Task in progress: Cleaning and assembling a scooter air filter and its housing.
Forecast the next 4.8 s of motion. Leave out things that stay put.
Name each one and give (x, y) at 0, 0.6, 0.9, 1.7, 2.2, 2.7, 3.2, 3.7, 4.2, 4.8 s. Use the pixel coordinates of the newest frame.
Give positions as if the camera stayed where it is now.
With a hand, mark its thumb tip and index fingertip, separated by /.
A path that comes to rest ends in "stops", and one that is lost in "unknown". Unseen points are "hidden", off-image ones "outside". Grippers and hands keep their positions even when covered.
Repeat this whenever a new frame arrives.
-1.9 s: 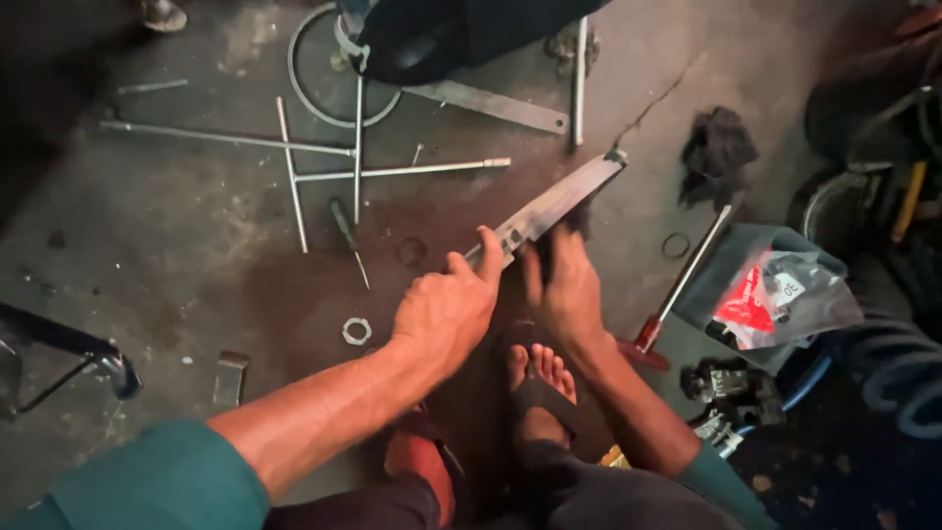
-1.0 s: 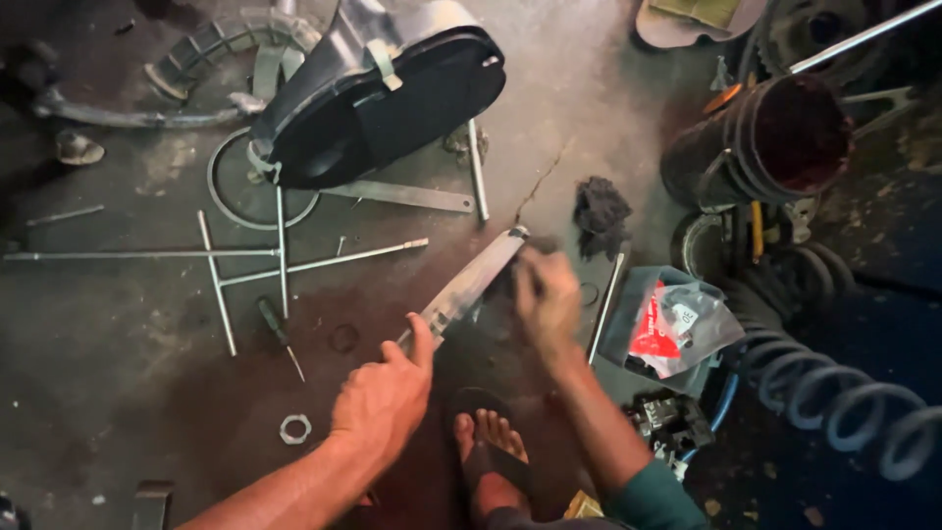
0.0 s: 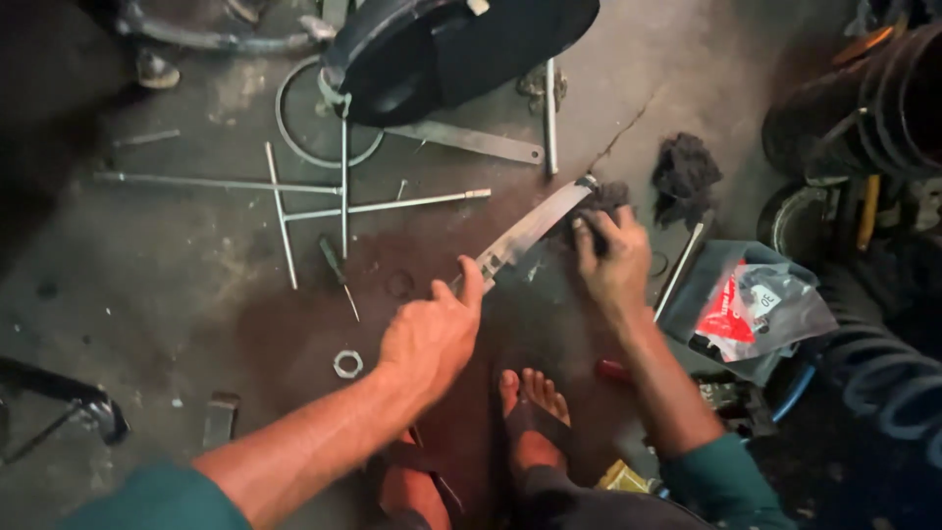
grey-black plastic air filter cover: (520, 240) (489, 266) (489, 264) (467, 234) (478, 251) (502, 206) (500, 202) (543, 253) (565, 263) (569, 253)
dark cleaning rag: (601, 209) (605, 219) (576, 202) (573, 176) (554, 191) (516, 262) (532, 224) (628, 229) (713, 277) (711, 271)
left hand: (456, 308)/(459, 256) (417, 310)/(415, 263) (421, 319)/(414, 266) (430, 234)/(453, 181) (461, 221)/(474, 186) (475, 237)/(489, 189) (482, 235)/(484, 182) (447, 265)/(464, 217) (505, 237)/(496, 227) (600, 171)/(591, 148)
right hand: (568, 226)/(575, 212) (574, 226)/(593, 217) (541, 247)/(543, 207) (550, 185)/(553, 174) (515, 220)/(530, 173) (513, 228)/(499, 233) (510, 257)/(509, 233) (646, 226)/(629, 188) (713, 241)/(701, 222) (741, 276)/(765, 255)

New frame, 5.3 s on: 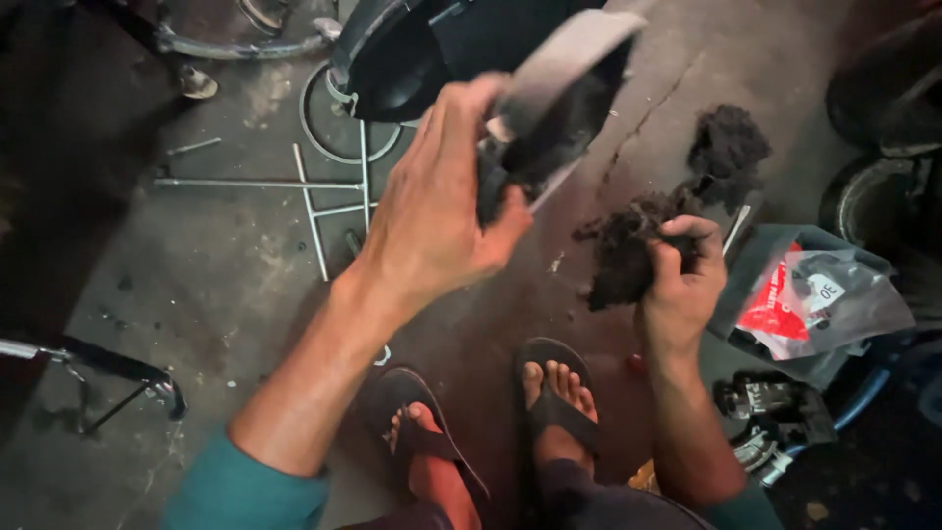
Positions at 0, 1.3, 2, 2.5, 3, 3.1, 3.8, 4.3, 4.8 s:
grey-black plastic air filter cover: (552, 125) (599, 40) (662, 57) (653, 31) outside outside outside outside (674, 3)
dark cleaning rag: (633, 250) (611, 122) (618, 226) (606, 193) (592, 150) (627, 156) (577, 194) hidden hidden
left hand: (515, 186)/(509, 82) (591, 66)/outside (624, 96)/outside (619, 70)/outside (593, 9)/outside (583, 5)/outside (605, 22)/outside (626, 17)/outside (656, 48)/outside
right hand: (660, 244)/(672, 230) (577, 174)/(566, 137) (619, 170)/(609, 148) (568, 147)/(586, 128) (572, 167)/(566, 146) (613, 157)/(619, 173) (579, 117)/(586, 101) (549, 180)/(559, 131) (599, 160)/(610, 132)

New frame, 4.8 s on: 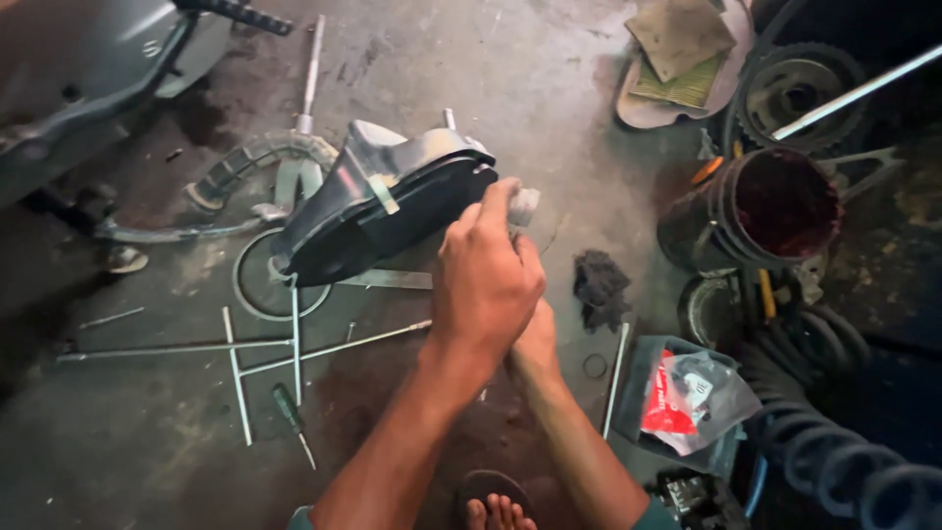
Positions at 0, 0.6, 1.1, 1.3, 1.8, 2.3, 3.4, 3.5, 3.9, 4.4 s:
grey-black plastic air filter cover: (523, 209) (521, 214) (494, 216) (496, 221) (513, 224) (515, 224) (494, 217) (490, 209) (489, 210) (483, 198)
dark cleaning rag: hidden hidden hidden (498, 271) (491, 311) (485, 346) (495, 310) (496, 307) (511, 281) (513, 305)
left hand: (518, 234)/(511, 184) (519, 233)/(512, 186) (488, 226)/(483, 182) (489, 231)/(486, 185) (509, 239)/(505, 190) (506, 237)/(507, 187) (489, 230)/(488, 178) (484, 226)/(482, 176) (477, 221)/(476, 175) (478, 220)/(474, 171)
right hand: (498, 297)/(501, 274) (464, 319)/(465, 285) (467, 331)/(455, 303) (463, 298)/(464, 261) (479, 303)/(477, 278) (471, 320)/(475, 283) (479, 307)/(479, 282) (477, 308)/(472, 283) (474, 315)/(482, 290) (481, 332)/(491, 319)

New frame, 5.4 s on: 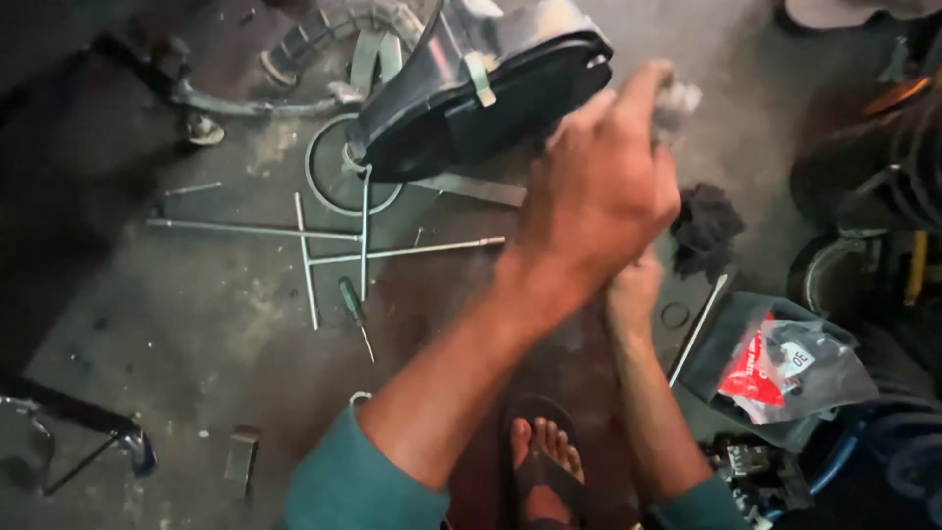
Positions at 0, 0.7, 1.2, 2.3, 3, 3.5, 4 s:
grey-black plastic air filter cover: (674, 112) (633, 97) (615, 103) (602, 98) (530, 116) (552, 105) (571, 126)
dark cleaning rag: hidden hidden (561, 280) (551, 300) (533, 287) (528, 305) (524, 321)
left hand: (647, 142)/(654, 67) (617, 124)/(618, 57) (606, 121)/(612, 58) (593, 124)/(593, 58) (523, 130)/(516, 81) (541, 130)/(535, 78) (559, 139)/(564, 79)
right hand: (612, 242)/(605, 230) (563, 259)/(571, 252) (566, 250)/(571, 241) (527, 301)/(546, 268) (521, 304)/(521, 286) (505, 295)/(501, 281) (528, 297)/(541, 302)

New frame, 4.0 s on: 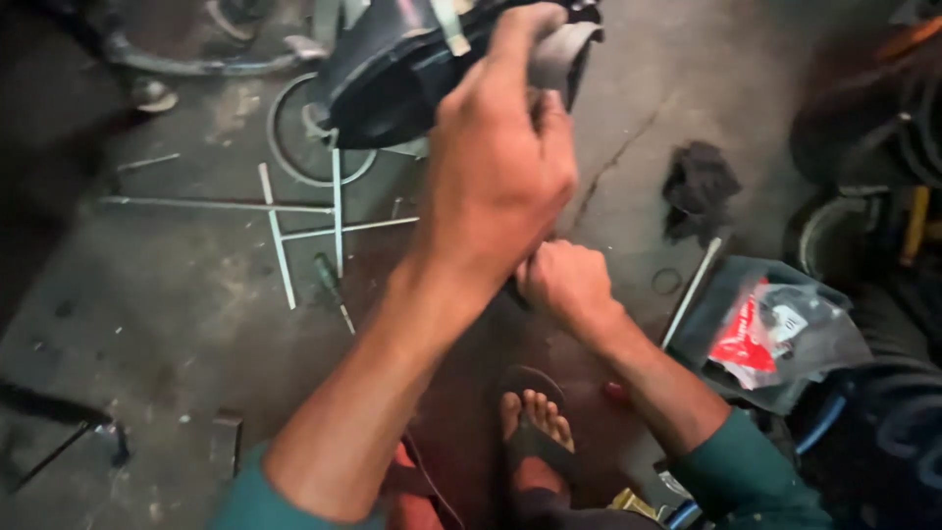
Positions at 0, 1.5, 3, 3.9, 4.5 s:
grey-black plastic air filter cover: (567, 65) (659, 62) (611, 48) (620, 64) (612, 61)
left hand: (552, 83)/(557, 3) (651, 108)/(643, 33) (603, 91)/(592, 1) (624, 74)/(600, 64) (604, 89)/(600, 47)
right hand: (524, 261)/(539, 266) (543, 275)/(552, 258) (531, 277)/(526, 250) (504, 318)/(504, 302) (522, 272)/(532, 274)

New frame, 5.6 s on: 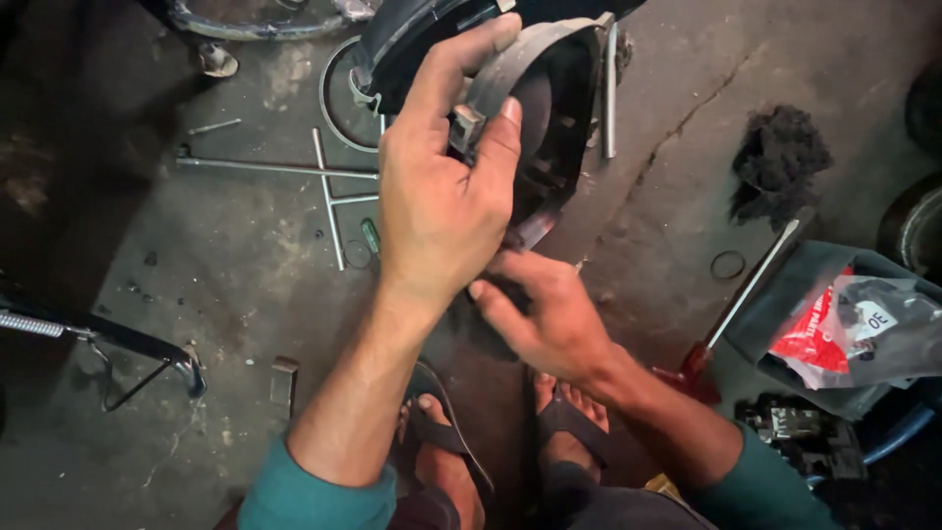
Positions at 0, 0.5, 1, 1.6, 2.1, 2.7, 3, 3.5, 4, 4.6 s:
grey-black plastic air filter cover: (542, 130) (533, 123) (557, 105) (596, 107) (572, 106) (624, 130) (605, 115) (577, 90) (662, 106) (568, 87)
dark cleaning rag: (497, 294) (553, 292) hidden hidden hidden hidden hidden (568, 293) (579, 270) (594, 238)
left hand: (508, 107)/(500, 49) (516, 144)/(505, 79) (537, 141)/(537, 62) (580, 155)/(579, 66) (562, 147)/(559, 68) (604, 174)/(627, 66) (595, 151)/(599, 44) (563, 115)/(569, 12) (634, 141)/(665, 48) (548, 89)/(551, 6)
right hand: (476, 299)/(474, 279) (558, 275)/(560, 265) (514, 292)/(532, 283) (538, 275)/(547, 265) (552, 265)/(551, 258) (534, 261)/(540, 243) (532, 262)/(534, 239) (570, 284)/(569, 287) (541, 231)/(533, 221) (568, 272)/(580, 231)

